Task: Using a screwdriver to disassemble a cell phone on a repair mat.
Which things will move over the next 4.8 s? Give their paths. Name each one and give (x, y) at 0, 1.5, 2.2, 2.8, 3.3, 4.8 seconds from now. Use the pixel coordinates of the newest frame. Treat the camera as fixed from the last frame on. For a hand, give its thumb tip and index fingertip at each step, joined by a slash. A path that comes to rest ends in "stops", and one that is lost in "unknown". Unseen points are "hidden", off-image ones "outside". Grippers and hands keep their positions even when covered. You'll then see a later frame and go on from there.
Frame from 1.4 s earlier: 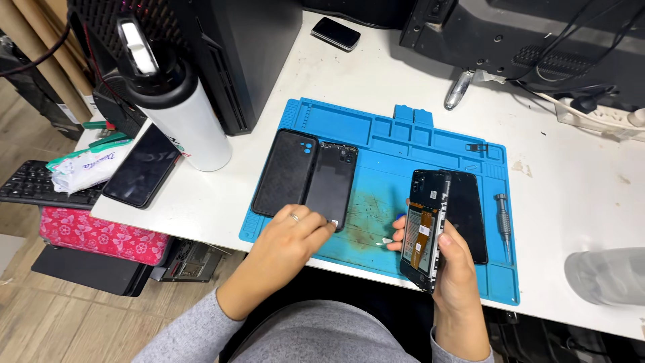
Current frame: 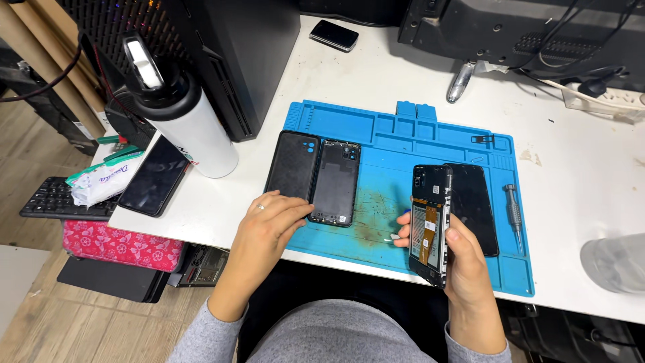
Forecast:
opened phone with exposed battery: (430, 225) (458, 221) (456, 221) (455, 221) (455, 222) (440, 215)
left hand: (304, 220)/(312, 207) (390, 249)/(399, 224) (387, 249)/(399, 227) (388, 248)/(399, 228) (387, 248)/(398, 228) (415, 254)/(419, 189)
right hand: (447, 229)/(412, 213) (495, 217)/(440, 199) (493, 218)/(441, 201) (490, 218)/(443, 201) (489, 217)/(443, 200) (422, 248)/(454, 185)

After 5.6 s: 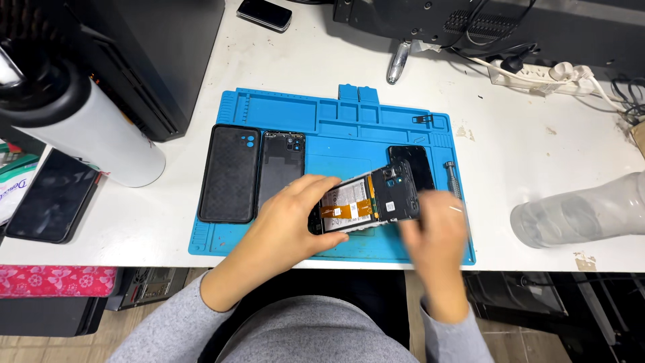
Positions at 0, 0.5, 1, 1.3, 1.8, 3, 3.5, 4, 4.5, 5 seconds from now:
opened phone with exposed battery: (363, 202) (353, 227) (370, 226) (356, 231) (342, 232) (348, 228) (350, 228) (350, 229) (348, 230) (354, 227)
blue plastic pry pick: hidden (450, 212) (457, 212) (486, 215) (464, 246) stops
gray precision screwdriver: (453, 182) (453, 182) (453, 182) (453, 182) (453, 182) (452, 179) (448, 165) (450, 174) (452, 182) (499, 165)
left hand: (340, 239)/(340, 181) (327, 254)/(338, 207) (347, 214)/(356, 195) (335, 253)/(345, 203) (329, 257)/(337, 206) (319, 227)/(320, 202) (316, 227)/(316, 203) (318, 228)/(319, 203) (319, 233)/(322, 205) (313, 237)/(307, 190)
right hand: (408, 205)/(411, 202) (463, 208)/(455, 211) (470, 211)/(461, 208) (501, 216)/(499, 209) (473, 243)/(466, 235) (439, 184)/(454, 179) (396, 177)/(434, 183) (401, 179)/(439, 177) (455, 186)/(466, 185) (497, 170)/(502, 167)

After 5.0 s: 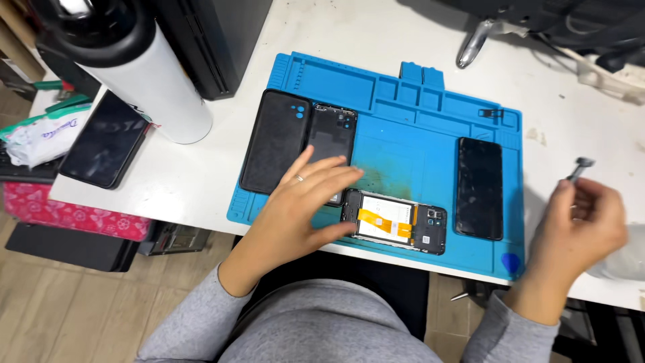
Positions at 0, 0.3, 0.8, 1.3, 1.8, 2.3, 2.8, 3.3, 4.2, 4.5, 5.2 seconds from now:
gray precision screwdriver: (571, 179) (562, 191) (577, 188) (578, 194) (635, 204) (412, 165) (398, 163) (397, 165) (384, 164) (380, 162) (377, 161)
left hand: (358, 227)/(361, 177) (347, 238)/(365, 178) (351, 236)/(370, 180) (351, 237)/(371, 182) (350, 238)/(369, 180) (352, 233)/(368, 176) (354, 230)/(370, 173) (353, 232)/(369, 174) (354, 235)/(357, 193) stops
right hand: (570, 185)/(576, 182) (571, 184)/(576, 184) (587, 184)/(592, 185) (589, 190)/(595, 191) outside (409, 173)/(402, 160) (399, 169)/(390, 161) (398, 173)/(390, 164) (382, 170)/(396, 170) (387, 169)/(379, 161) (382, 169)/(395, 165)

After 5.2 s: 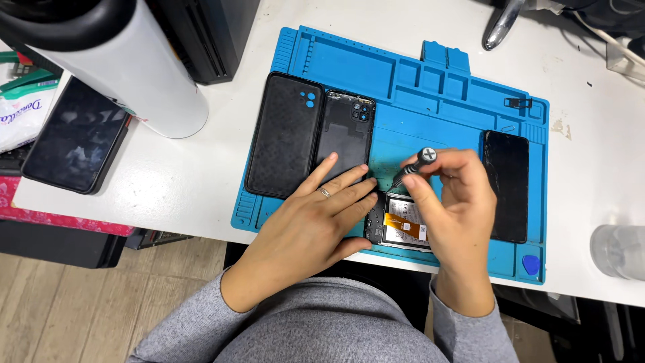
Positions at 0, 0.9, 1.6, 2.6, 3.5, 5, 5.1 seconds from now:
gray precision screwdriver: (409, 170) (416, 177) (413, 180) (416, 179) stops
right hand: (408, 175)/(424, 171) (414, 174)/(433, 173) (404, 176)/(404, 172) (410, 179)/(408, 175) (421, 174)/(413, 177) (419, 177)/(440, 170) (417, 182)/(430, 172)

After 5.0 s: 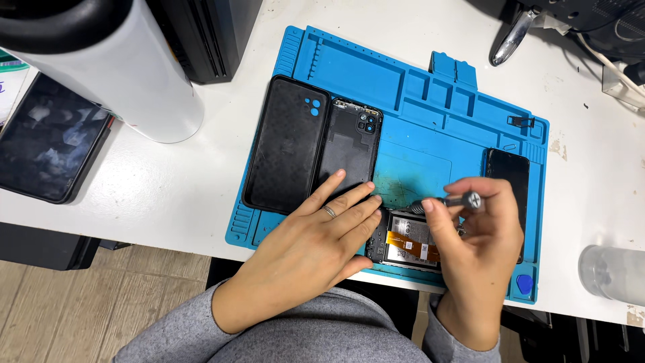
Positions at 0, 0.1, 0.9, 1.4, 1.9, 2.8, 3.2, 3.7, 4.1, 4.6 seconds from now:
gray precision screwdriver: (435, 205) (431, 202) (441, 211) (434, 206) (438, 204) (449, 212) (488, 200) (508, 83) (503, 81) (475, 101)
right hand: (430, 199)/(452, 193) (427, 205)/(441, 194) (420, 201)/(425, 202) (426, 210)/(424, 199) (432, 211)/(437, 193) (436, 205)/(441, 202) (466, 191)/(477, 189) (496, 76)/(503, 72) (490, 71)/(496, 74) (466, 91)/(472, 90)

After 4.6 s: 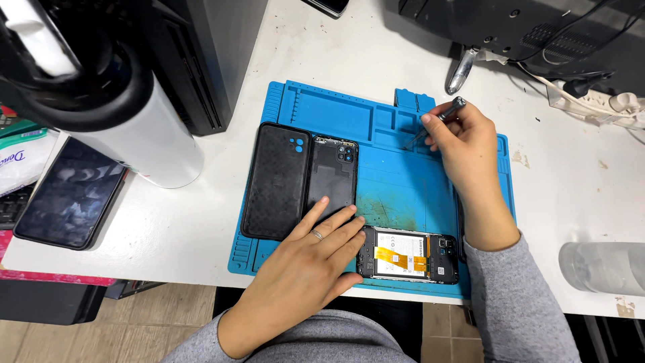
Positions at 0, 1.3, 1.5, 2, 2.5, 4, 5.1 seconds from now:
gray precision screwdriver: (433, 125) (432, 122) (434, 121) (430, 124) (431, 125) (434, 123) (405, 206)
right hand: (425, 118)/(429, 117) (428, 113)/(432, 114) (431, 112)/(434, 113) (425, 115)/(430, 115) (427, 114)/(432, 115) (431, 120)/(433, 115) (401, 205)/(400, 201)

